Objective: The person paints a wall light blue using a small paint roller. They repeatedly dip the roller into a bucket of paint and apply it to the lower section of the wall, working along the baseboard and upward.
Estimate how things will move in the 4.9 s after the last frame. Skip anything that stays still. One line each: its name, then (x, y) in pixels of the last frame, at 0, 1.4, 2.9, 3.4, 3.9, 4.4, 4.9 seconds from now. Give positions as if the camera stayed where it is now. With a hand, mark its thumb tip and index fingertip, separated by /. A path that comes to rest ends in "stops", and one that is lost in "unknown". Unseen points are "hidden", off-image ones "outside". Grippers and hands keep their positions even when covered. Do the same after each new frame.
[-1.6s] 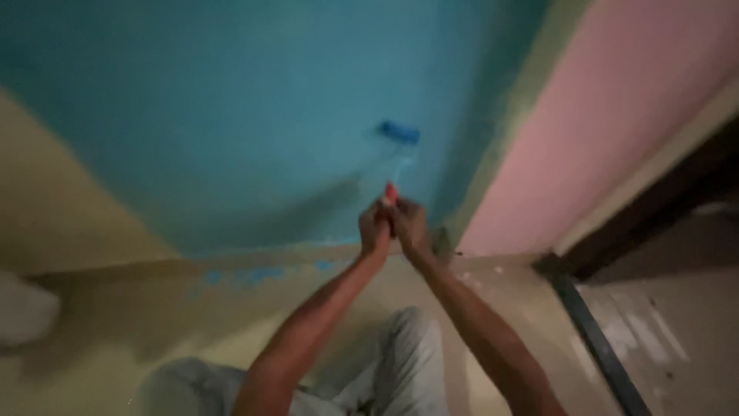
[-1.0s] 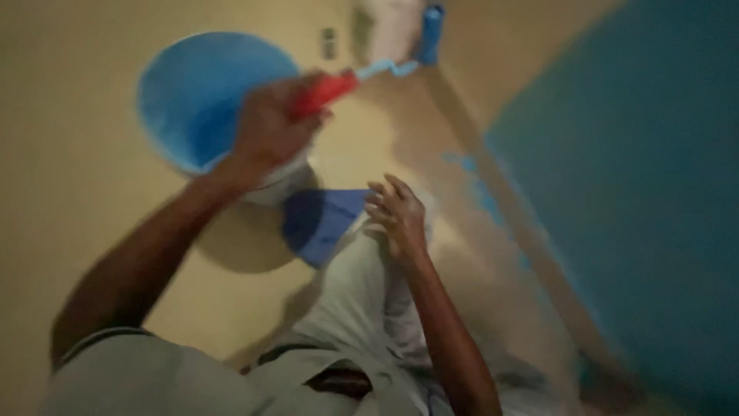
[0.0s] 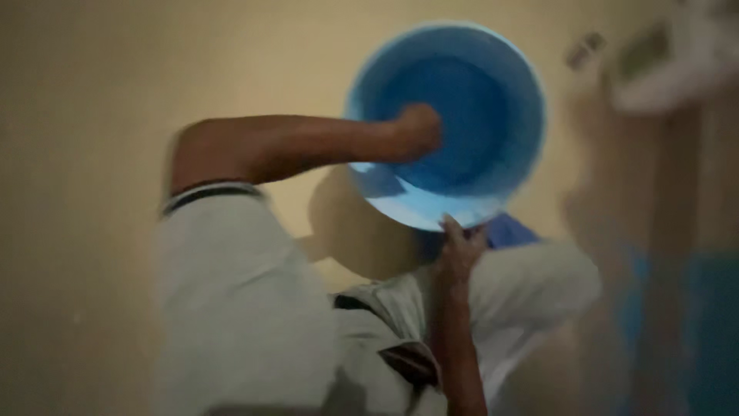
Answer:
small paint roller with red handle: hidden (433, 138) (421, 164) (432, 173) (423, 171) (423, 159) (430, 165)
white bucket of blue paint: (446, 127) (472, 131) (471, 143) stops
left hand: (416, 143)/(413, 144) (416, 152)/(414, 141) (400, 188)/(400, 165) (410, 194)/(414, 174) (406, 193)/(405, 172) (403, 186)/(402, 169) (405, 187)/(406, 179)
right hand: (447, 214)/(462, 207) (493, 189)/(489, 183) (602, 318)/(636, 308) (594, 333)/(638, 327) (582, 351)/(629, 343) (603, 340)/(631, 330) (528, 372)/(540, 347)

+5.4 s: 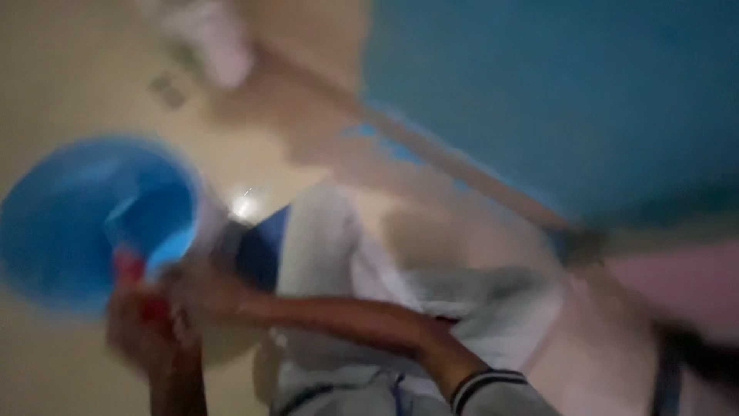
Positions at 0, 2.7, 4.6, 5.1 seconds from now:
right hand: (156, 281)/(159, 280) outside unknown

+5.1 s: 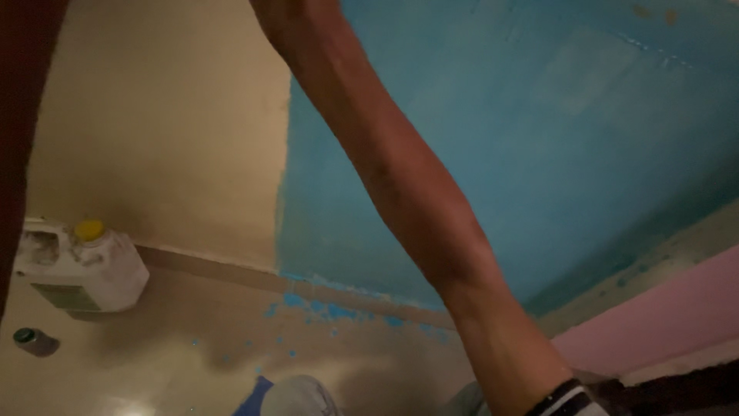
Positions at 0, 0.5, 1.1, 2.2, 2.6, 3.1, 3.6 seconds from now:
left hand: outside (202, 2)/outside (305, 32)/(313, 18) (260, 27)/(282, 17) outside outside outside

